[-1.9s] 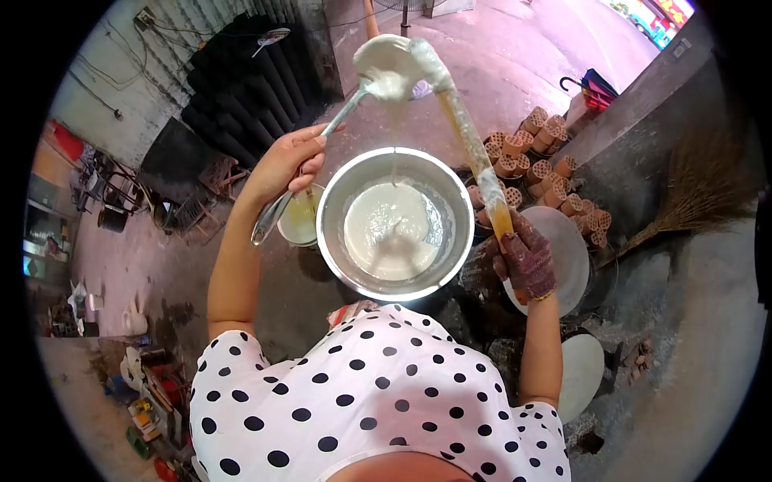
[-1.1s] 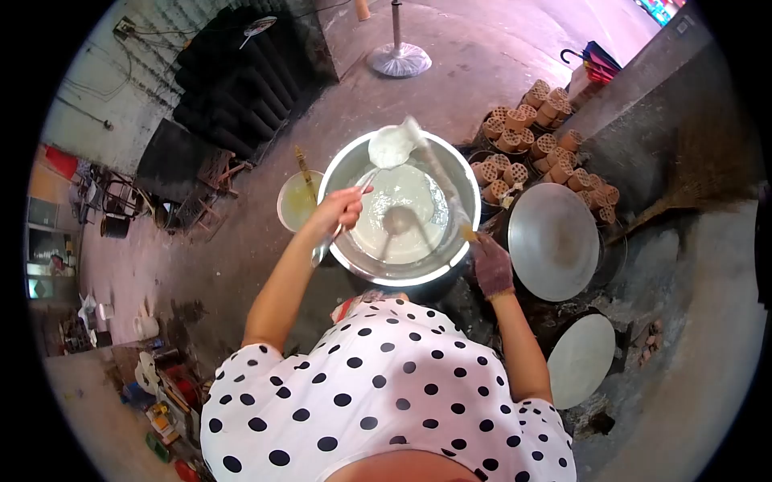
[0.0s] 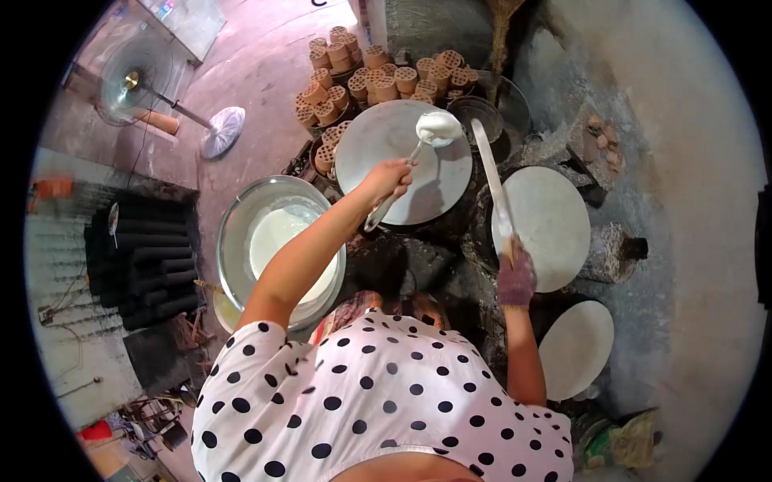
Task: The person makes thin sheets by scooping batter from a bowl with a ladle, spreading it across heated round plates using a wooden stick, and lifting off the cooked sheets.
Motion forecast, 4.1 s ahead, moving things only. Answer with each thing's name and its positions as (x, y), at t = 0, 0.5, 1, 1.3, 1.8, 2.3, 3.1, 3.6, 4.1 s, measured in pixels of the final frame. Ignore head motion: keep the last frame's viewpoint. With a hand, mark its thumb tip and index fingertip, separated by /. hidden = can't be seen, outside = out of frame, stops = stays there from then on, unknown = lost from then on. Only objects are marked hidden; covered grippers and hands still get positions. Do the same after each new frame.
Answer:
metal ladle: (435, 131) (445, 122) (334, 95) (280, 197) (255, 281) (251, 278) (251, 286) (255, 290) (263, 299)
flat wooden spreading stick: (497, 196) (466, 196) (445, 189) (442, 176) (453, 162) (445, 154) (419, 156) (428, 147) (408, 172)
left hand: (410, 168)/(417, 166) (412, 150)/(417, 143) (317, 174)/(316, 153) (278, 249)/(285, 241) (267, 302)/(269, 299) (267, 311)/(270, 312) (269, 318)/(271, 318) (272, 322)/(274, 323) (280, 332)/(284, 331)
right hand: (500, 255)/(510, 235) (464, 232)/(479, 217) (428, 212)/(439, 205) (436, 202)/(447, 194) (446, 192)/(459, 181) (446, 179)/(452, 169) (434, 175)/(438, 160) (434, 167)/(437, 152) (439, 183)/(434, 166)

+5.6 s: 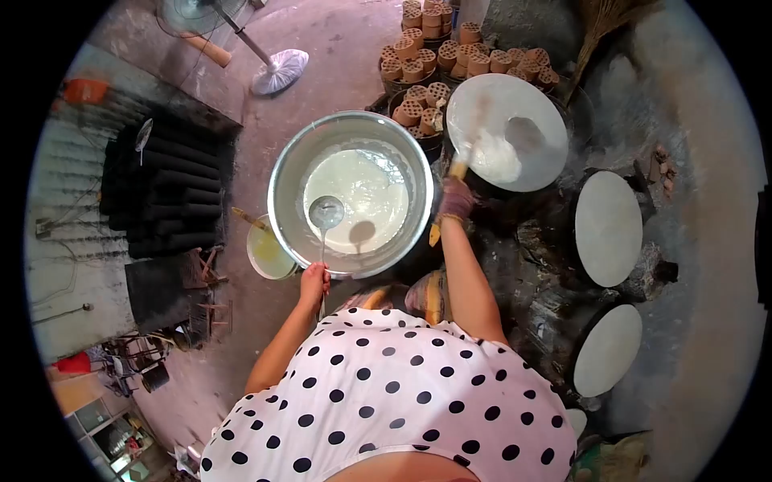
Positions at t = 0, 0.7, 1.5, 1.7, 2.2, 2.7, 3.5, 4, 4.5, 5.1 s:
metal ladle: (326, 214) (338, 192) (416, 158) (418, 157) (428, 159) (466, 175) (490, 125) (504, 112) (461, 167) (496, 257)
flat wooden spreading stick: (463, 157) (488, 196) (525, 197) (546, 199) (560, 183) (533, 170) (550, 195) (521, 183) (522, 212) (482, 283)
left hand: (322, 262)/(327, 269) (329, 244)/(334, 250) (408, 221)/(414, 227) (412, 221)/(418, 227) (417, 224)/(423, 221) (437, 230)/(442, 226) (472, 160)/(479, 163) (483, 156)/(492, 155) (432, 211)/(445, 208) (430, 278)/(439, 282)
right hand: (447, 184)/(448, 191) (485, 218)/(477, 227) (525, 217)/(526, 216) (545, 223)/(545, 228) (551, 209)/(558, 202) (536, 198)/(536, 189) (546, 221)/(556, 211) (521, 205)/(521, 191) (525, 240)/(533, 229) (471, 313)/(487, 300)

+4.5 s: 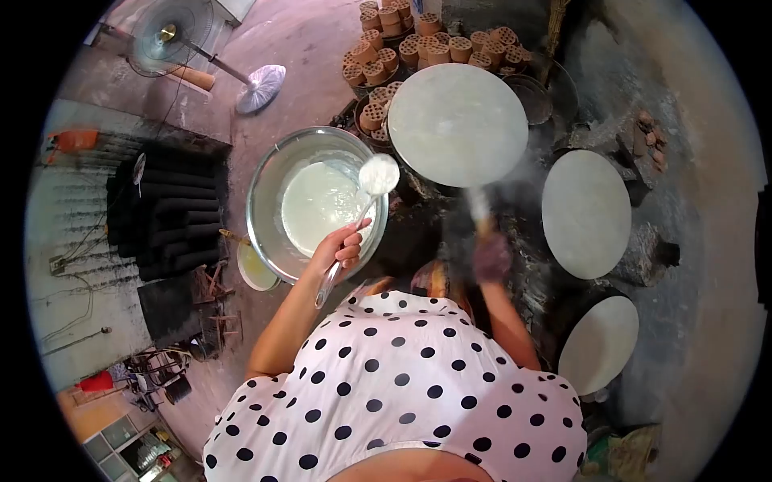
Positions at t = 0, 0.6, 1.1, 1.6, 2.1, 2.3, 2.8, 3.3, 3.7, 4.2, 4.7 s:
metal ladle: (378, 177) (417, 265) (477, 426) outside (490, 475) (492, 475) outside outside outside (452, 443) (308, 228)
flat wooden spreading stick: (479, 207) (434, 286) (443, 409) (440, 472) (443, 464) (443, 468) outside outside outside (433, 481) (363, 295)
left hand: (351, 225)/(367, 220) (350, 290)/(366, 292) (427, 414)/(434, 411) (459, 480)/(461, 474) (469, 473)/(468, 467) (472, 472)/(471, 468) outside outside outside (393, 441)/(404, 437) (283, 256)/(294, 256)
right hand: (485, 237)/(493, 224) (424, 317)/(440, 302) (403, 412)/(412, 412) (411, 478)/(413, 478) (419, 475)/(425, 475) (421, 477)/(426, 479) outside outside outside (431, 480)/(437, 474) (355, 320)/(362, 314)

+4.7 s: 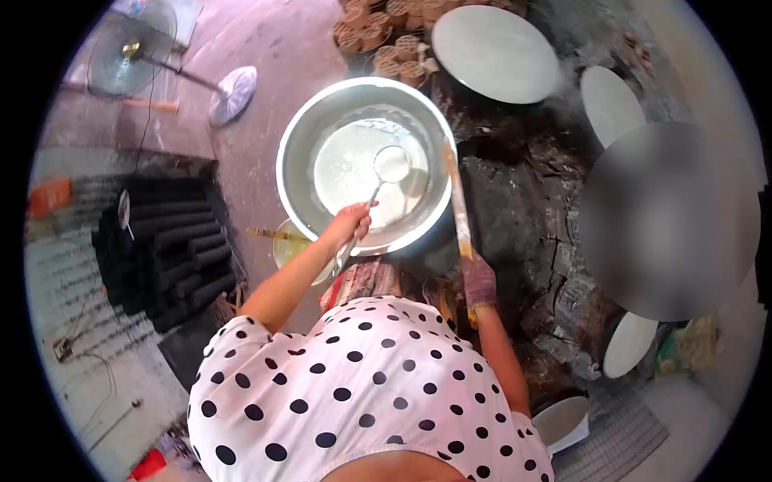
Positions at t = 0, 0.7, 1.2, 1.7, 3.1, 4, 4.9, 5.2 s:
metal ladle: (391, 166) (367, 142) (365, 150) (107, 68) (587, 442) (598, 456) (612, 402) (605, 405)
flat wooden spreading stick: (462, 229) (415, 197) (394, 209) (314, 108) (527, 441) (529, 440) (534, 440) (547, 431)
left hand: (367, 208)/(378, 206) (346, 166)/(348, 162) (360, 188)/(367, 184) (153, 191)/(171, 145) (582, 426)/(578, 425) (594, 437)/(597, 435) (609, 389)/(603, 389) (601, 395)/(595, 393)
right hand: (463, 259)/(465, 251) (422, 216)/(423, 201) (406, 234)/(404, 215) (390, 202)/(381, 142) (494, 447)/(500, 448) (529, 432)/(522, 435) (531, 439)/(527, 438) (542, 429)/(535, 430)

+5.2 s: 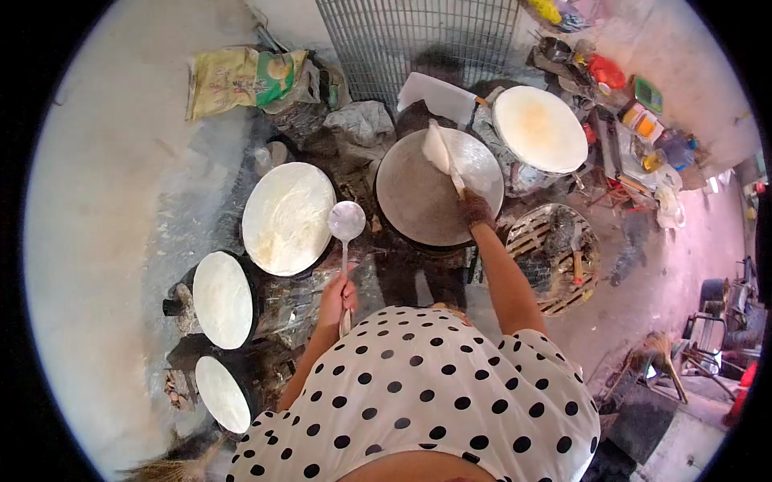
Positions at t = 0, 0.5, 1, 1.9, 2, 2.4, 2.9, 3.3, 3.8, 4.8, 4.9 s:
metal ladle: (346, 223) (346, 240) (351, 242) (353, 253) (357, 259) (359, 278) (350, 289) (318, 315) (316, 309) (364, 262) (365, 259)
flat wooden spreading stick: (456, 176) (447, 180) (440, 186) (455, 190) (453, 169) (444, 182) (423, 205) (431, 239) (460, 248) (495, 211) (493, 204)
left hand: (342, 273)/(352, 265) (348, 291)/(356, 280) (354, 293)/(362, 283) (361, 299)/(368, 292) (365, 304)/(371, 297) (367, 322)/(373, 315) (353, 332)/(360, 323) (324, 359)/(332, 350) (319, 353)/(327, 344) (362, 310)/(372, 301) (363, 310)/(373, 300)
right hand: (459, 195)/(470, 188) (456, 197)/(460, 188) (457, 202)/(458, 192) (479, 195)/(474, 187) (475, 185)/(471, 177) (478, 192)/(469, 181) (427, 240)/(432, 230) (424, 256)/(424, 258) (455, 274)/(453, 279) (505, 245)/(508, 243) (503, 231)/(507, 227)

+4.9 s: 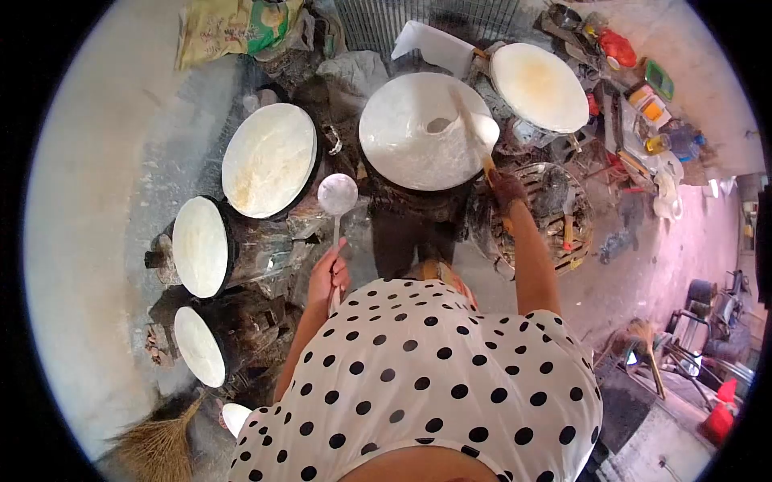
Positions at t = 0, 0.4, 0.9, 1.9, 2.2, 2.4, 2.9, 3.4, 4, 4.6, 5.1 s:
metal ladle: (338, 196) (339, 204) (383, 173) (371, 150) (292, 212) (226, 242) (203, 268) (172, 229) (273, 106) (235, 70) (249, 120)
flat wooden spreading stick: (482, 153) (449, 172) (463, 152) (455, 157) (440, 158) (316, 152) (243, 233) (215, 136) (599, 102) (457, 87) (305, 111)
thin round white sheet: (269, 160) (269, 160) (269, 160) (269, 160) (269, 160) (269, 160) (264, 164) (247, 142) (531, 48) (533, 83) (533, 83)
left hand: (332, 250)/(344, 241) (330, 256)/(341, 247) (364, 215)/(374, 214) (354, 201)/(370, 197) (292, 270)/(305, 257) (248, 304)/(254, 288) (218, 310)/(224, 298) (191, 276)/(197, 265) (258, 156)/(271, 147) (215, 134)/(231, 121) (236, 153)/(245, 149)
right hand: (491, 181)/(495, 179) (452, 192)/(457, 178) (471, 181)/(473, 171) (463, 198)/(464, 183) (441, 182)/(436, 167) (331, 169)/(335, 158) (259, 223)/(245, 203) (238, 136)/(246, 128) (564, 84)/(557, 89) (537, 112)/(538, 114) (348, 141)/(340, 121)

